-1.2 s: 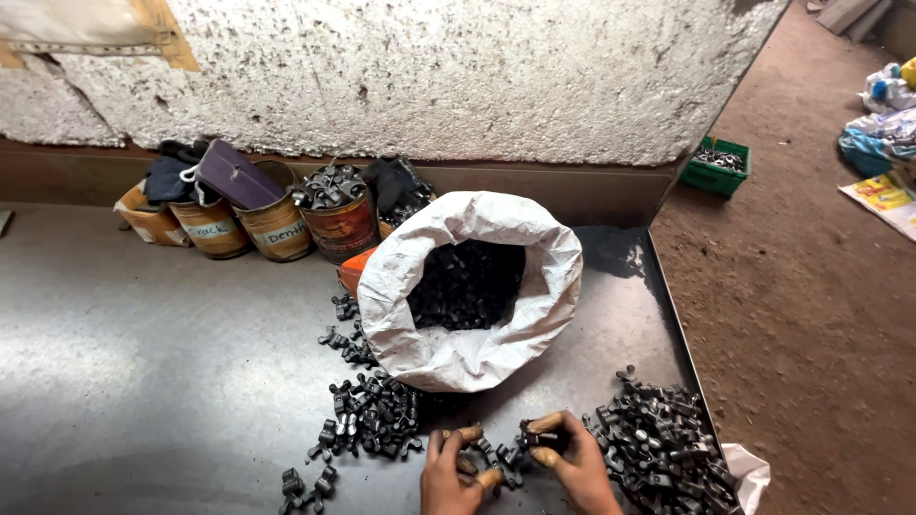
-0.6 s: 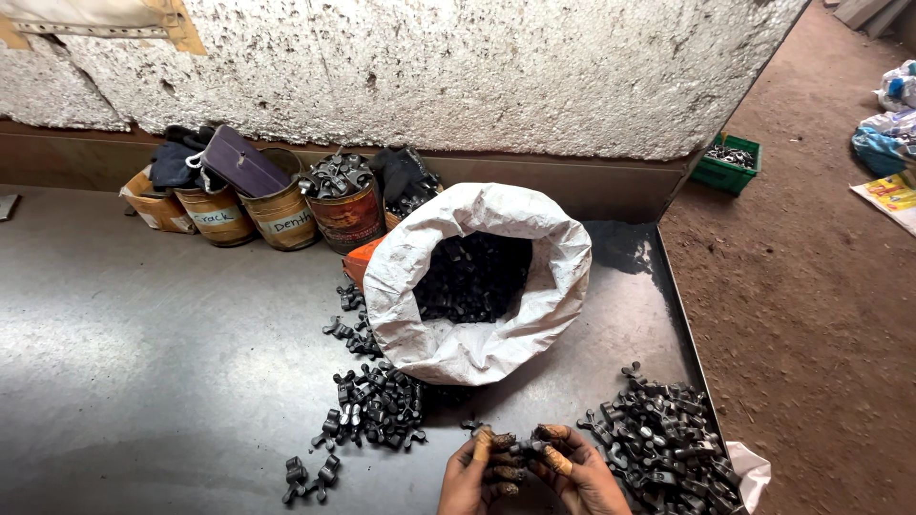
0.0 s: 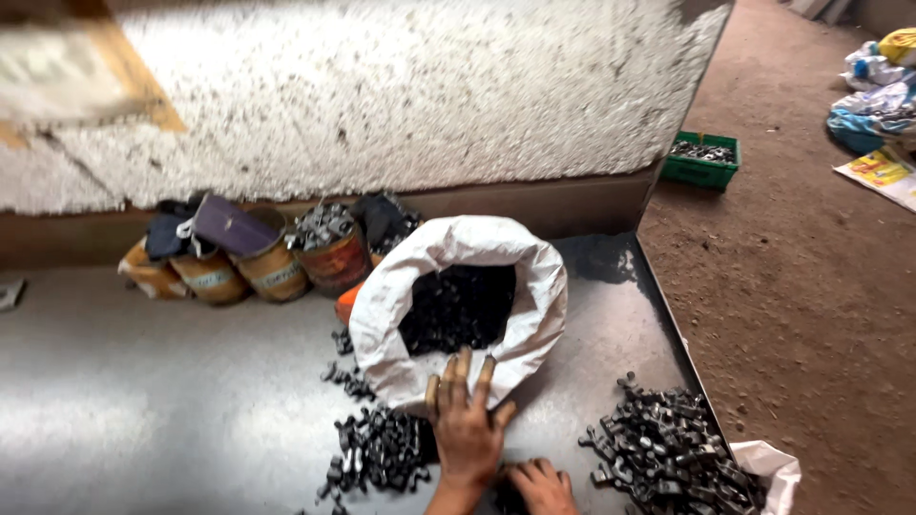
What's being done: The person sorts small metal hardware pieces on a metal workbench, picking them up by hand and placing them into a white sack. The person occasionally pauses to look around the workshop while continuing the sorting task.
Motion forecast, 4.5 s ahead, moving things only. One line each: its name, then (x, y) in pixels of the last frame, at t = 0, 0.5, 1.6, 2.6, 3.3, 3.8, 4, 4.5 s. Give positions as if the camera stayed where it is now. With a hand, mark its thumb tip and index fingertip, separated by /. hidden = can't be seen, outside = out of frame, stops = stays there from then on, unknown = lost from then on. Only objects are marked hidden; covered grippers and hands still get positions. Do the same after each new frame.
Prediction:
white sack of metal parts: (458, 315) (426, 270) (428, 265) (454, 290) (460, 298) stops
handful of small dark metal pieces: hidden hidden hidden hidden hidden (566, 509) (552, 479) (537, 471)
left hand: (506, 405)/(484, 360) (447, 295)/(439, 289) (450, 272)/(437, 268) (502, 374)/(471, 352) outside/(465, 464) (490, 498)/(482, 456) (490, 471)/(501, 456) (471, 460)/(514, 463)
right hand: (506, 495)/(500, 461) (473, 395)/(495, 341) (414, 426)/(415, 410) (506, 478)/(491, 451) (503, 507)/(506, 506) (542, 495)/(540, 484) (556, 496)/(557, 458) (562, 464)/(556, 448)

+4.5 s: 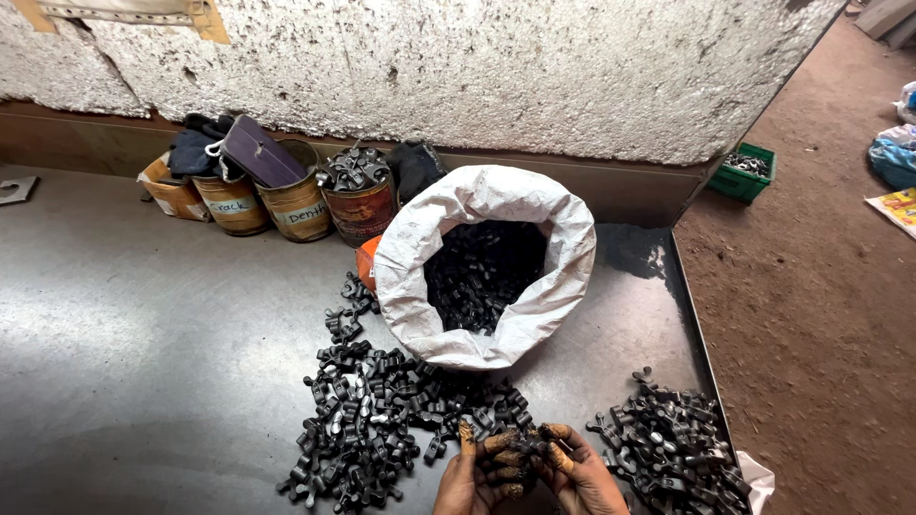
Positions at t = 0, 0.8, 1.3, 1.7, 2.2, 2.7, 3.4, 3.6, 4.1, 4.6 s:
small dark metal piece: hidden hidden hidden hidden hidden hidden hidden hidden (542, 459) (550, 482)
left hand: (465, 426)/(505, 435) (487, 457)/(471, 413) (481, 475)/(465, 421) (476, 477)/(461, 433) (514, 513)/(508, 473) (461, 465)/(458, 439) (484, 445)/(518, 450) (523, 463)/(522, 454) (484, 380)/(476, 353) (525, 487)/(514, 435)
right hand: (552, 444)/(548, 428) (645, 428)/(653, 412) (519, 428)/(501, 392) (545, 459)/(539, 442) outside/(710, 511) (517, 505)/(505, 491) (561, 464)/(553, 442) (548, 479)/(541, 459) (531, 478)/(549, 436) (560, 495)/(563, 458)

